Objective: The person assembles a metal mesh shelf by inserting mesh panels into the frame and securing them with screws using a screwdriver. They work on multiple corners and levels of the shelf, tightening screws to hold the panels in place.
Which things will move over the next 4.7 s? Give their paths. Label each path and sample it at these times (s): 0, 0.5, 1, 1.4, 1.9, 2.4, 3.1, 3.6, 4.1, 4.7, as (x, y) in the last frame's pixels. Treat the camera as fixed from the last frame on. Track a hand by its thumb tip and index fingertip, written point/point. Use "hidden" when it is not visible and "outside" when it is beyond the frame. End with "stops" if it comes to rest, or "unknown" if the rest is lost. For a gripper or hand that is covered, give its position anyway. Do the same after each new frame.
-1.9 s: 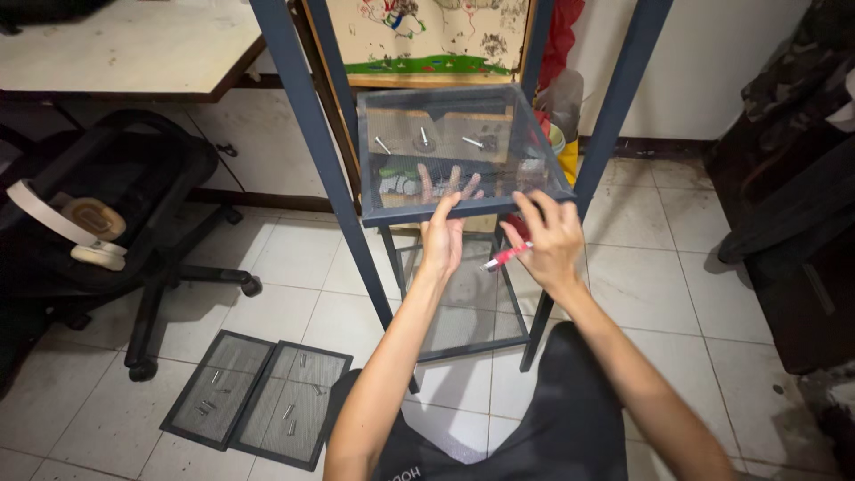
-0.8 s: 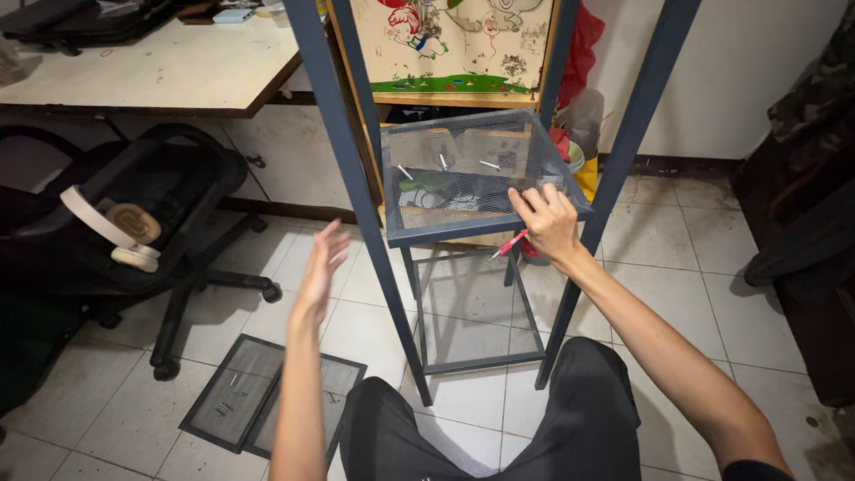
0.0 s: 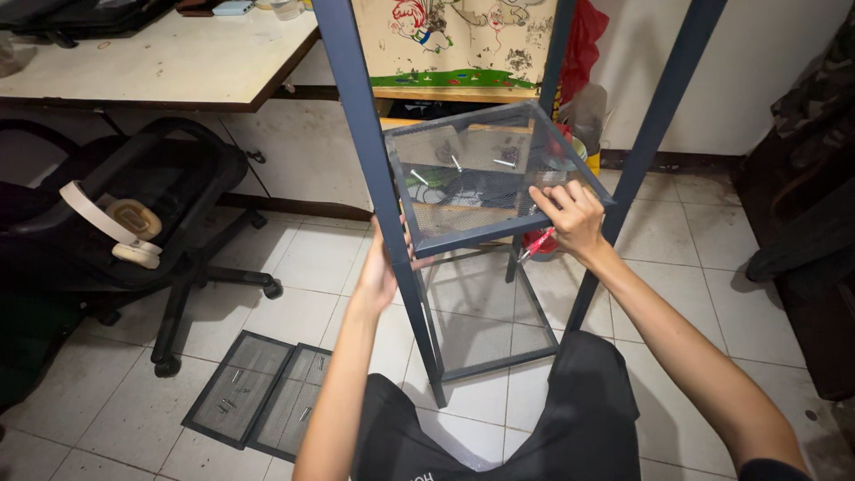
dark blue metal shelf frame: (494, 240) (492, 239) (494, 242) (487, 231) (498, 227) (505, 228) (489, 222) (489, 224) (495, 224) (497, 225)
dark-framed mesh panel: (489, 175) (486, 175) (489, 176) (484, 170) (499, 166) (502, 166) (495, 156) (498, 168) (506, 166) (507, 167)
red-handled screwdriver: (536, 244) (543, 250) (595, 234) (596, 198) (606, 177) (597, 211) (595, 227) (604, 236) (619, 227) (640, 232)
left hand: (377, 221)/(405, 216) (414, 192)/(426, 186) (418, 202)/(429, 197) (447, 200)/(448, 203) (495, 207)/(481, 197) (499, 211)/(486, 197) (497, 211)/(489, 207) (378, 172)/(361, 164) (399, 179)/(403, 170) (405, 184)/(405, 172)
right hand: (544, 208)/(533, 186) (550, 225)/(543, 193) (596, 233)/(614, 217) (596, 200)/(612, 175) (606, 178)/(618, 157) (618, 207)/(622, 209) (546, 217)/(539, 216) (550, 222)/(549, 217) (560, 218)/(555, 217) (581, 226)/(577, 227)

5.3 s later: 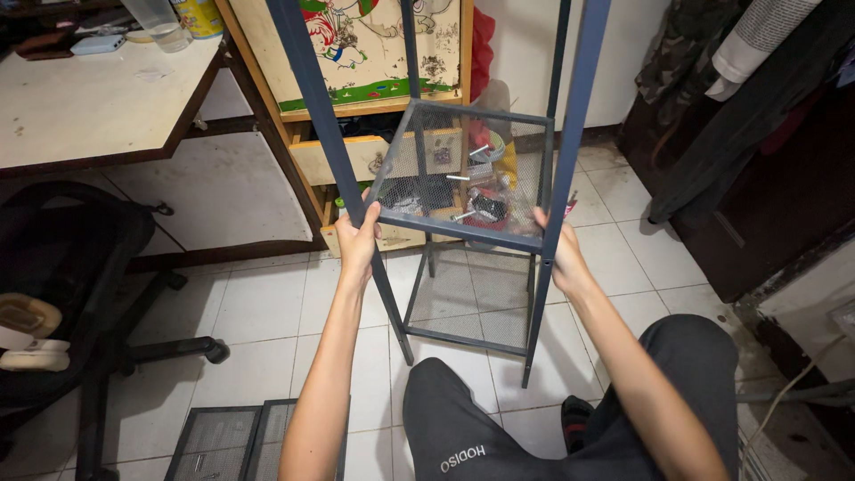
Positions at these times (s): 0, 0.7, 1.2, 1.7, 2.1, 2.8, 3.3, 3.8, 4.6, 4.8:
dark blue metal shelf frame: (468, 224) (464, 227) (481, 215) (485, 214) (486, 214) (483, 221) stops
dark-framed mesh panel: (466, 170) (462, 173) (478, 162) (481, 159) (485, 164) (481, 165) stops
red-handled screwdriver: (570, 204) (548, 265) (583, 232) (581, 228) (515, 253) (464, 189) stops
silver screw: (464, 215) (464, 215) (464, 215) (464, 215) (464, 215) hidden hidden (382, 266) (367, 258) (364, 258)
left hand: (377, 203)/(371, 189) (374, 207)/(370, 193) (404, 215)/(403, 215) (415, 213)/(408, 200) (422, 218)/(419, 208) (374, 223)/(407, 201) (373, 219)/(409, 204) (418, 256)/(407, 207) (411, 255)/(400, 207) (410, 255)/(400, 208)
right hand: (539, 214)/(529, 219) (525, 253)/(537, 233) (557, 223)/(573, 193) (555, 217)/(582, 200) (507, 262)/(526, 235) (508, 213)/(487, 206) (489, 210)/(487, 201) (418, 268)/(417, 262) (411, 264)/(396, 247) (409, 264)/(394, 246)

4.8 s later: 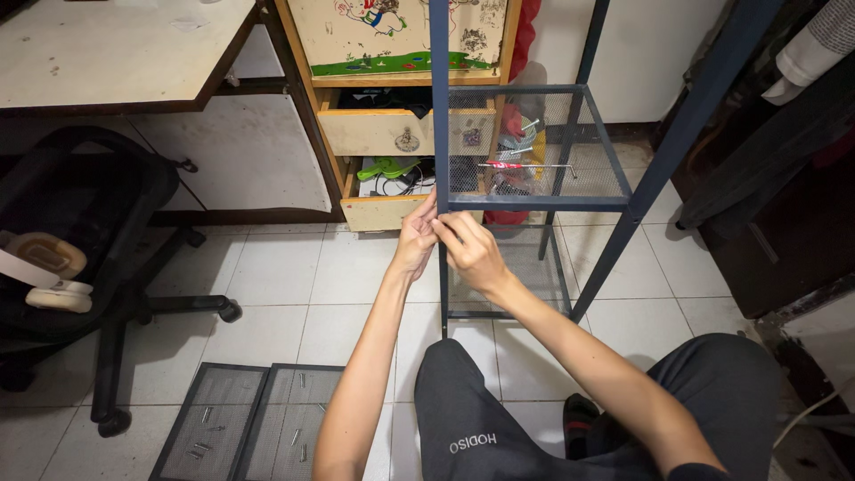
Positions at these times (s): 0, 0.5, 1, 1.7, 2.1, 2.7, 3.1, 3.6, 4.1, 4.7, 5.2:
left hand: (447, 233)/(440, 183) (444, 237)/(440, 184) (441, 234)/(435, 186) (429, 223)/(435, 188) (428, 197)/(434, 180) (428, 200)/(441, 199) stops
right hand: (449, 240)/(437, 220) (445, 235)/(438, 222) (436, 227)/(436, 224) (435, 224)/(441, 220) (434, 224)/(442, 219) (439, 228)/(440, 220) (438, 227)/(439, 221) (439, 227)/(440, 222) (439, 227)/(442, 223) (440, 223)/(443, 221) (458, 237)/(437, 218)

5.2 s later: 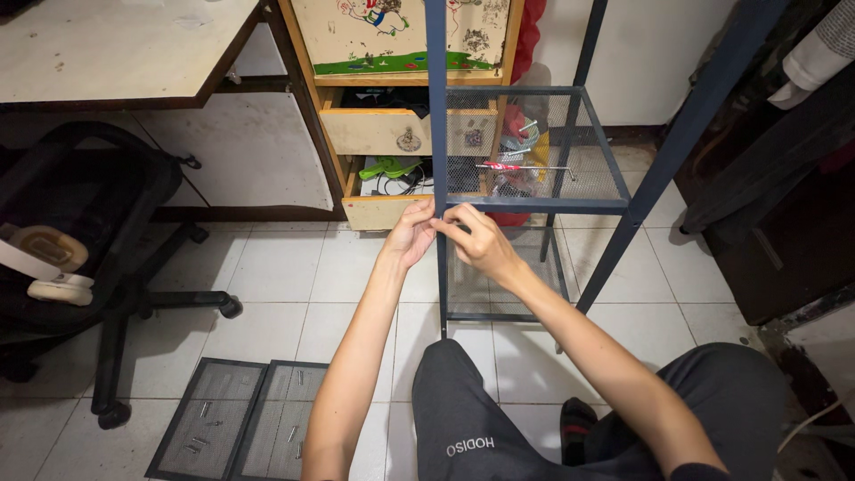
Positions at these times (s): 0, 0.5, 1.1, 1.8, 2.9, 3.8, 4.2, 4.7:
left hand: (431, 204)/(443, 198) (431, 205)/(429, 168) (432, 204)/(433, 172) (432, 203)/(441, 179) (427, 201)/(436, 187) (423, 193)/(426, 173) (411, 184)/(436, 180) (407, 188)/(433, 191)
right hand: (456, 237)/(435, 218) (443, 232)/(438, 220) (440, 229)/(437, 221) (434, 230)/(436, 217) (438, 231)/(434, 219) (450, 241)/(427, 223) (445, 237)/(427, 221) (435, 232)/(433, 220)

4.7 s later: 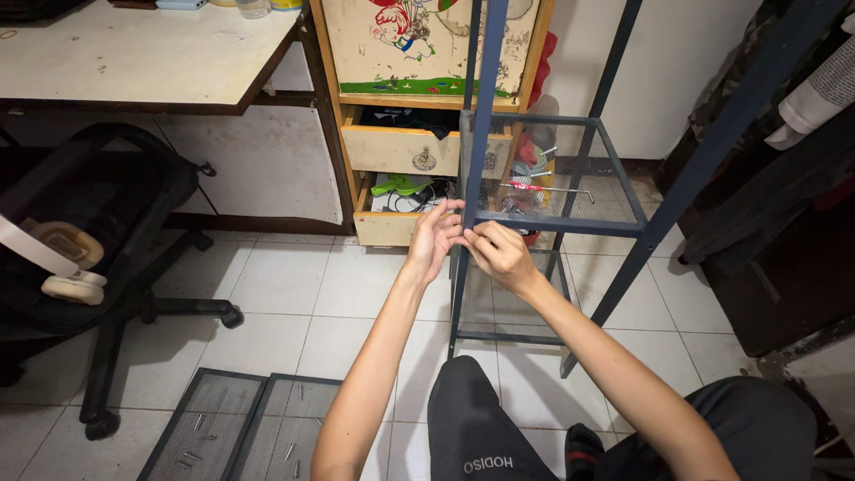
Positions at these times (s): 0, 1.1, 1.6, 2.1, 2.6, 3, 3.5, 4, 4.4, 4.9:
dark blue metal shelf frame: (537, 226) (541, 224) (542, 223) (542, 223) (544, 222) (541, 220) (558, 211) (567, 219) (569, 219) (573, 222)
dark-framed mesh panel: (545, 170) (549, 169) (549, 168) (550, 169) (552, 168) (549, 167) (562, 160) (579, 170) stops
silver screw: (541, 175) (541, 175) (541, 175) (541, 175) (541, 175) (544, 172) (584, 211) (686, 258) (682, 251) (678, 246)
left hand: (441, 200)/(464, 204) (442, 203)/(465, 205) (442, 202)/(466, 203) (442, 204)/(465, 205) (443, 203)/(466, 203) (464, 230)/(446, 195) (525, 295)/(503, 273) (627, 240)/(634, 243) (624, 232)/(636, 235) (642, 267)/(628, 234)
right hand: (468, 243)/(469, 231) (476, 247)/(464, 232) (471, 240)/(473, 235) (476, 249)/(465, 233) (469, 244)/(471, 234) (553, 189)/(544, 164) (596, 226)/(600, 220) (685, 275)/(693, 269) (672, 264)/(682, 260) (668, 252)/(678, 248)

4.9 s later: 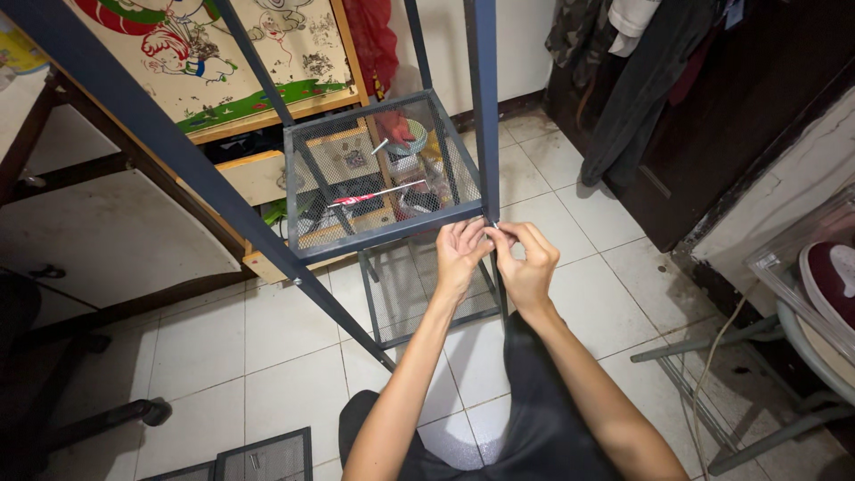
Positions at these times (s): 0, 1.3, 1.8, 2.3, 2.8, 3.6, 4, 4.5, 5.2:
left hand: (491, 242)/(471, 212) (485, 227)/(484, 205) (488, 225)/(486, 207) (487, 214)/(484, 203) stops

